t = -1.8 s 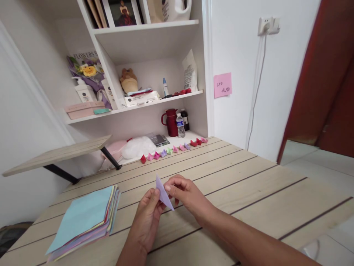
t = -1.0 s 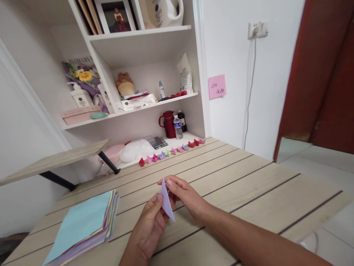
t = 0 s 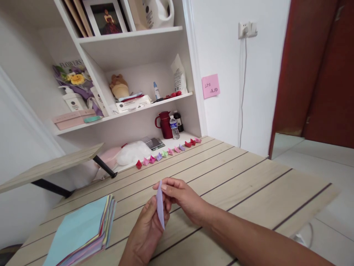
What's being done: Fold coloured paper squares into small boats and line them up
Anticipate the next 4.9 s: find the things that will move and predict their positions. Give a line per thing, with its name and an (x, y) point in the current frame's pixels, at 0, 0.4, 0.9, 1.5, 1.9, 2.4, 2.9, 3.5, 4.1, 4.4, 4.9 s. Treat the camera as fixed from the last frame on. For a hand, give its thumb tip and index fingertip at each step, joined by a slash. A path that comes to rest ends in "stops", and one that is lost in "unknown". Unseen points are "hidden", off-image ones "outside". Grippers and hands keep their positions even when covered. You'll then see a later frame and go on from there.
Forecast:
lavender folded paper: (160, 205) (160, 204) (158, 206) (158, 201) (161, 204) (160, 204) (163, 202) (163, 199) (162, 197) (163, 190) (164, 194)
left hand: (158, 197)/(164, 200) (159, 196)/(165, 201) (157, 196)/(163, 196) (157, 193)/(162, 193) (159, 194)/(166, 199) (159, 194)/(166, 200) (162, 194)/(167, 197) (161, 193)/(161, 202) (160, 192)/(161, 200) (150, 192)/(140, 190) (168, 197)/(160, 192)
right hand: (160, 186)/(154, 190) (160, 185)/(153, 188) (158, 204)/(153, 189) (160, 204)/(152, 187) (163, 194)/(155, 191) (162, 196)/(154, 190) (165, 196)/(157, 189) (166, 196)/(160, 187) (164, 200)/(165, 196) (166, 194)/(169, 192) (170, 198)/(171, 197)

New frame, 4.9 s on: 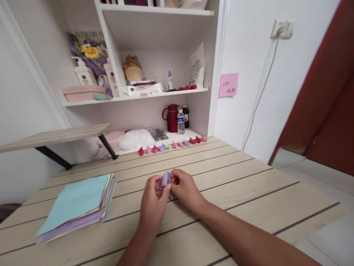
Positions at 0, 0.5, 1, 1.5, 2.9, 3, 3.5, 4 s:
lavender folded paper: (166, 182) (163, 183) (165, 189) (162, 194) (174, 247) (174, 249) (179, 249) (177, 253)
left hand: (170, 185)/(163, 179) (162, 185)/(156, 178) (160, 190)/(161, 188) (157, 194)/(158, 193) (159, 261)/(163, 239) (158, 265)/(159, 231) outside/(181, 242) outside/(177, 249)
right hand: (171, 187)/(173, 185) (168, 186)/(169, 183) (168, 190)/(168, 188) (170, 193)/(170, 191) outside/(175, 248) outside/(175, 250) (199, 258)/(179, 240) (187, 262)/(172, 252)

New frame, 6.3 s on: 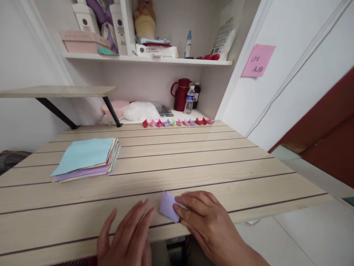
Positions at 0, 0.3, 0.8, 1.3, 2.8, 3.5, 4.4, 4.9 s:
lavender folded paper: (169, 207) (171, 207) (172, 207) (174, 209) (189, 193) (178, 193) (179, 194) (186, 220)
right hand: (182, 216)/(173, 209) (183, 215)/(173, 208) (183, 231)/(172, 211) (189, 235)/(177, 207) (198, 195)/(197, 197) (203, 190)/(193, 190) (191, 202)/(177, 190) (194, 226)/(186, 220)

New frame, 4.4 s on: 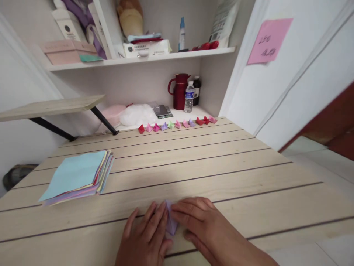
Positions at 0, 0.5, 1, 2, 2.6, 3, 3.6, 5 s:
lavender folded paper: (171, 220) (176, 259) (177, 258) (177, 256) (176, 254) (178, 256) (177, 260) (175, 256)
left hand: (168, 231)/(170, 213) outside/(177, 252) outside/(177, 252) (166, 253)/(166, 253) (166, 256)/(169, 245) (163, 259)/(173, 251) (166, 253)/(167, 259) (156, 261)/(156, 240)
right hand: (184, 232)/(167, 218) outside/(176, 259) (186, 259)/(181, 261) (189, 244)/(189, 253) (183, 247)/(188, 253) (182, 249)/(183, 251) (182, 239)/(185, 248) (184, 236)/(185, 245)

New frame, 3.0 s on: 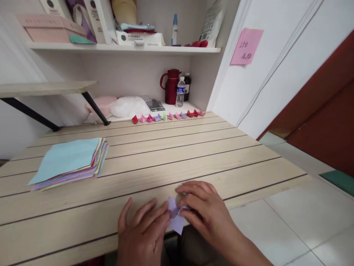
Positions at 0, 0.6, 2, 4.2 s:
lavender folded paper: (176, 216) (176, 218) (174, 217) (167, 207)
left hand: (163, 221)/(172, 213) (166, 215)/(167, 219) (158, 222)/(159, 201) (170, 199)/(162, 204)
right hand: (180, 209)/(181, 209) (179, 203)/(182, 207) (180, 202)/(182, 207) (213, 218)/(203, 208)

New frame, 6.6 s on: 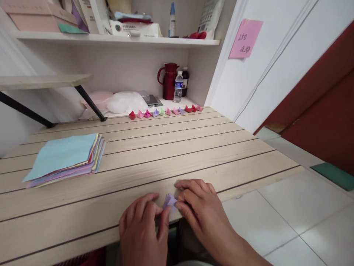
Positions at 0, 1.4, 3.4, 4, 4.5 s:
lavender folded paper: (170, 202) (171, 201) (170, 222) (164, 145) (155, 130)
left hand: (167, 207)/(163, 215) (163, 204)/(160, 200) (147, 243)/(164, 214) (153, 138)/(159, 142) (150, 123)/(152, 134)
right hand: (178, 201)/(178, 204) (173, 197)/(182, 200) (185, 223)/(169, 218) (161, 139)/(164, 146) (154, 125)/(157, 132)

